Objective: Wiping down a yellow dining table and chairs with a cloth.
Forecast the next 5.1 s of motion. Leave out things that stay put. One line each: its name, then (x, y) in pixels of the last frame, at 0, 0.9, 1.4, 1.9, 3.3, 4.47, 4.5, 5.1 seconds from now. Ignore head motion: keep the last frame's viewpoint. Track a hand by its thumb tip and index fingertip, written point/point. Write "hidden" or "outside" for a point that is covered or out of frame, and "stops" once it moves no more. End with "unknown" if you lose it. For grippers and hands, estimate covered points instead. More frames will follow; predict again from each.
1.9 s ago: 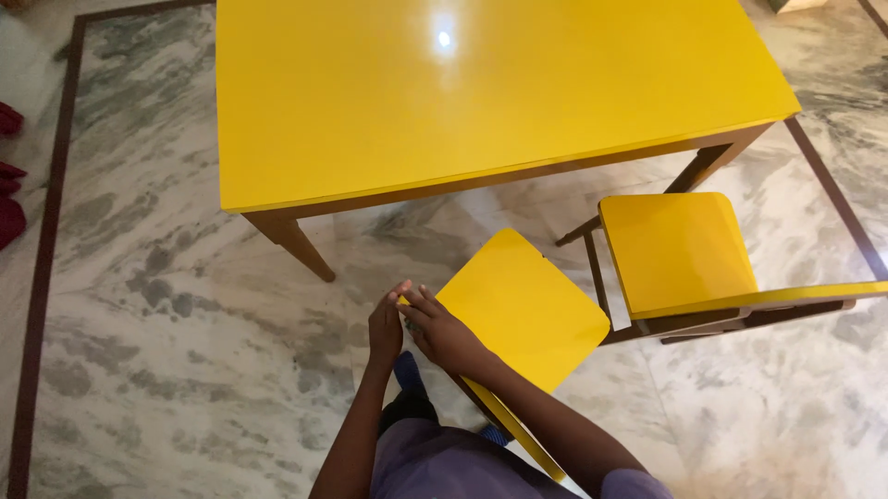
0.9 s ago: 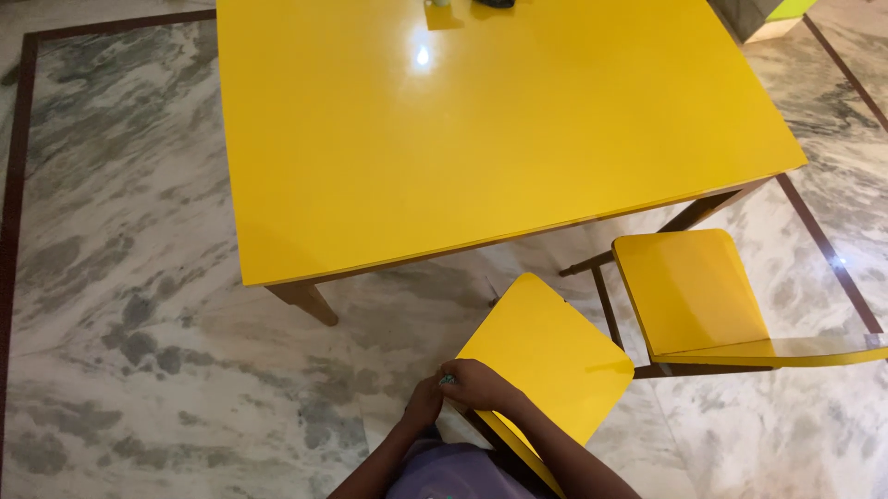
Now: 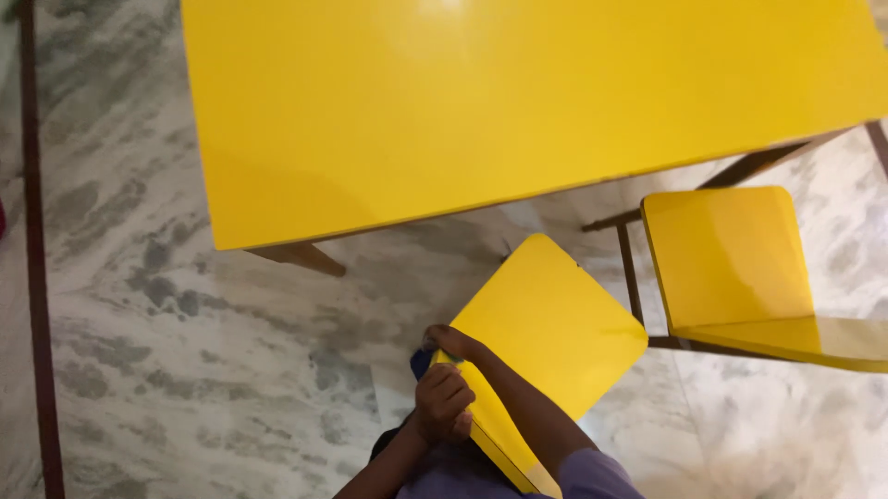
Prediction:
small multicolored cloth: (431, 341) (513, 368) (551, 355) (562, 282) (644, 270) (501, 408) (503, 415) (455, 377)
left hand: (473, 407)/(470, 396) (468, 424)/(470, 404) (467, 431)/(470, 408) (436, 433)/(432, 421) (394, 353)/(395, 333) (400, 337)/(406, 325) (404, 337)/(410, 326) (433, 362)/(435, 361)
right hand: (429, 335)/(429, 344) (508, 363)/(511, 366) (559, 342)/(568, 343) (562, 281)/(551, 283) (642, 289)/(640, 280) (505, 437)/(503, 419) (507, 440)/(504, 421) (448, 394)/(455, 375)

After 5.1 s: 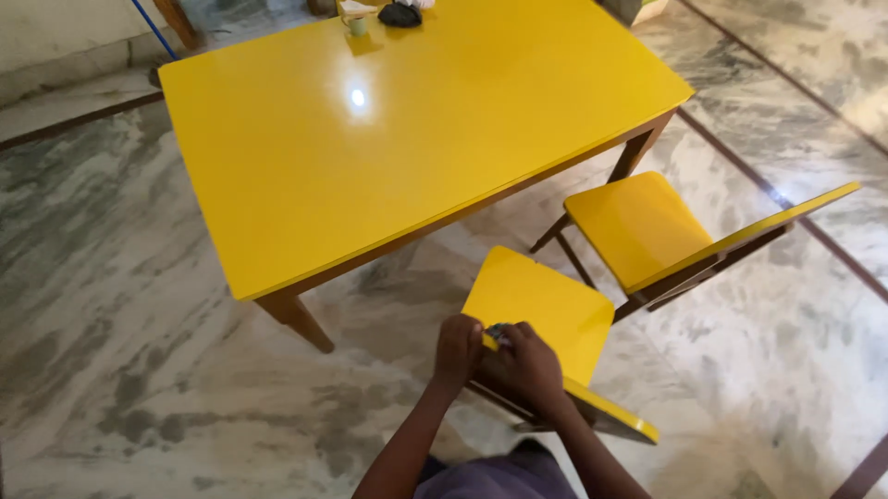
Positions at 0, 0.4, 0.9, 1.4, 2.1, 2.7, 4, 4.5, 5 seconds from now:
small multicolored cloth: (499, 334) (469, 274) (411, 173) (431, 212) (420, 211) (454, 230) (374, 203) (360, 172) (314, 139)
left hand: (477, 326)/(477, 329) (462, 282)/(465, 284) (335, 236)/(314, 215) (410, 259)/(388, 232) (376, 223)/(394, 203) (413, 215)/(432, 201) (383, 181)/(401, 176) (343, 151)/(342, 162) (311, 165)/(331, 192)
right hand: (499, 351)/(499, 333) (471, 282)/(464, 274) (412, 182)/(416, 166) (426, 227)/(422, 208) (406, 219)/(417, 204) (448, 228)/(471, 227) (360, 195)/(379, 196) (340, 176)/(357, 166) (300, 152)/(316, 131)

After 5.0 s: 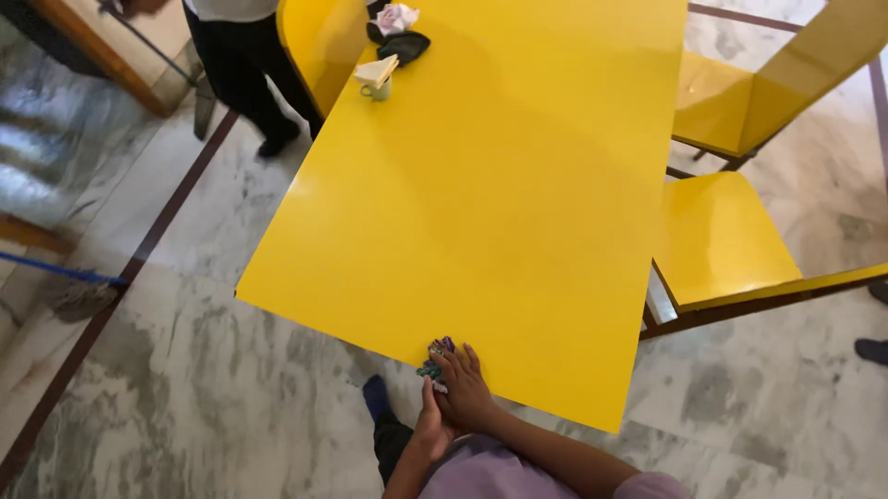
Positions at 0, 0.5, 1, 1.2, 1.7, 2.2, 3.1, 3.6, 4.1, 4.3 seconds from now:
small multicolored cloth: (437, 360) (421, 372) (387, 351) (400, 355) (343, 323) (253, 274) (246, 268) (305, 175) (326, 187) (303, 238)
left hand: (426, 378)/(457, 382) (424, 372)/(407, 370) (376, 350)/(381, 342) (383, 352)/(397, 339) (345, 319)/(315, 330) (249, 262)/(255, 269) (249, 258)/(252, 270) (303, 168)/(310, 175) (324, 181)/(328, 181) (303, 233)/(313, 233)
right hand: (433, 387)/(435, 352) (426, 399)/(418, 369) (396, 375)/(377, 353) (416, 378)/(395, 352) (479, 356)/(476, 350) (474, 358)/(473, 345) (450, 295)/(457, 296) (445, 308)/(448, 315) (384, 333)/(409, 337) (381, 333)/(406, 337)

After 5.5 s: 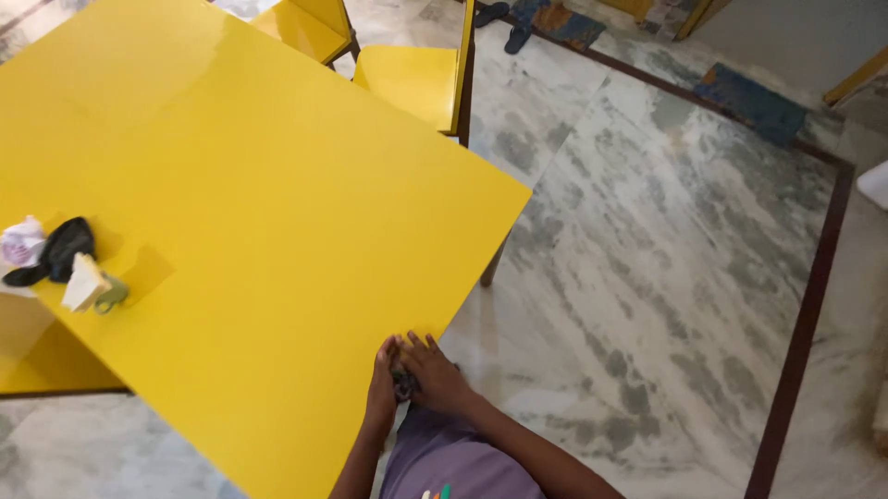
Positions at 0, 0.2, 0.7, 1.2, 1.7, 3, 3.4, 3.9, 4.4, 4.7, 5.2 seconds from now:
small multicolored cloth: (402, 380) (428, 339) (519, 263) (525, 253) (526, 229) (257, 98) (280, 129) (296, 115) (303, 126) (339, 139) (274, 99)
left hand: (379, 356)/(392, 338) (434, 340)/(423, 323) (504, 247)/(486, 229) (439, 184)/(417, 183) (431, 187)/(416, 188) (456, 180)/(443, 183) (456, 190)/(442, 195) (458, 189)/(441, 195) (455, 189)/(441, 194) (456, 191)/(440, 196) (438, 190)/(431, 196)
right hand: (407, 394)/(394, 350) (421, 362)/(415, 331) (522, 265)/(520, 241) (527, 248)/(517, 247) (528, 222)/(518, 227) (258, 92)/(244, 85) (287, 127)/(274, 127) (300, 119)/(289, 115) (306, 133)/(298, 128) (349, 142)/(342, 142) (273, 101)/(262, 94)

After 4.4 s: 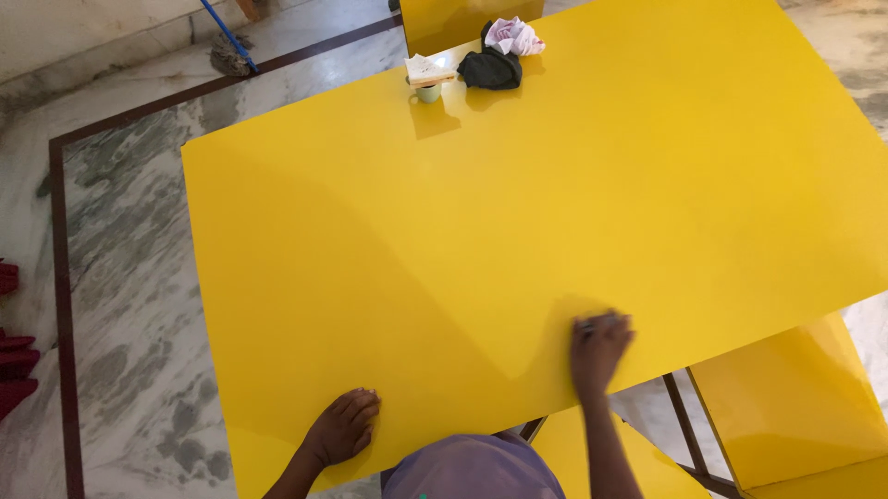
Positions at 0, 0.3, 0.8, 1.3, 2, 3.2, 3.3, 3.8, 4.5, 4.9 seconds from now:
small multicolored cloth: (591, 326) (533, 350) (662, 320) (543, 349) (576, 324) (670, 292) (698, 273) (559, 241) (558, 343) (541, 348)
left hand: (370, 429)/(376, 406) (367, 427)/(375, 403) (386, 408)/(385, 394) (511, 310)/(510, 297) (512, 306)/(514, 296) (509, 293)/(507, 272) (508, 292)/(505, 272) (509, 291)/(509, 272) (498, 339)/(501, 308) (429, 422)/(438, 390)
right hand: (577, 321)/(595, 320) (522, 359)/(528, 351) (658, 316)/(677, 310) (530, 357)/(540, 334) (567, 328)/(583, 311) (663, 291)/(685, 278) (691, 270)/(719, 261) (545, 246)/(557, 229) (547, 342)/(562, 328) (531, 350)/(549, 334)

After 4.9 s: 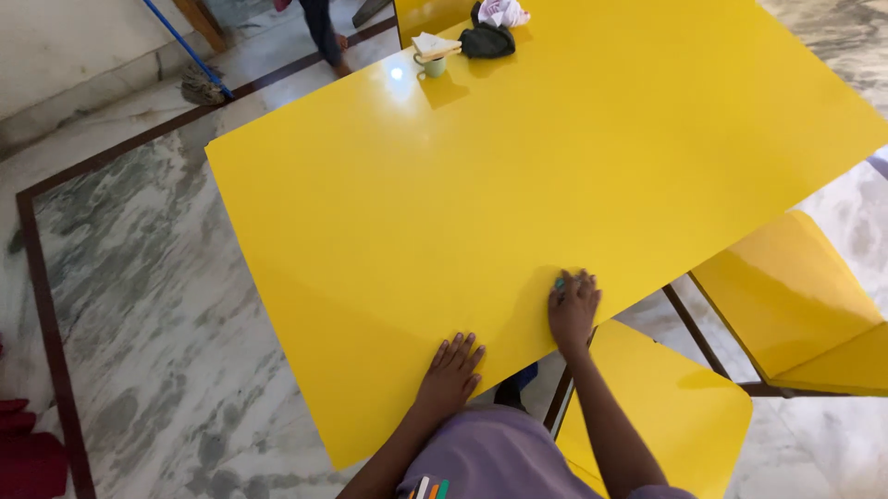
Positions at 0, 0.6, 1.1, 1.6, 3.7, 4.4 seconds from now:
small multicolored cloth: (563, 286) (543, 322) (609, 449) (667, 482) outside (858, 337)
left hand: (478, 377)/(480, 345) (496, 349)/(498, 321) (464, 324)/(469, 297) (589, 425)/(593, 405) (471, 440)/(461, 419) (794, 377)/(760, 369)
right hand: (555, 290)/(567, 270) (532, 326)/(540, 310) (596, 441)/(608, 424) (645, 476)/(664, 472) outside (842, 338)/(852, 334)

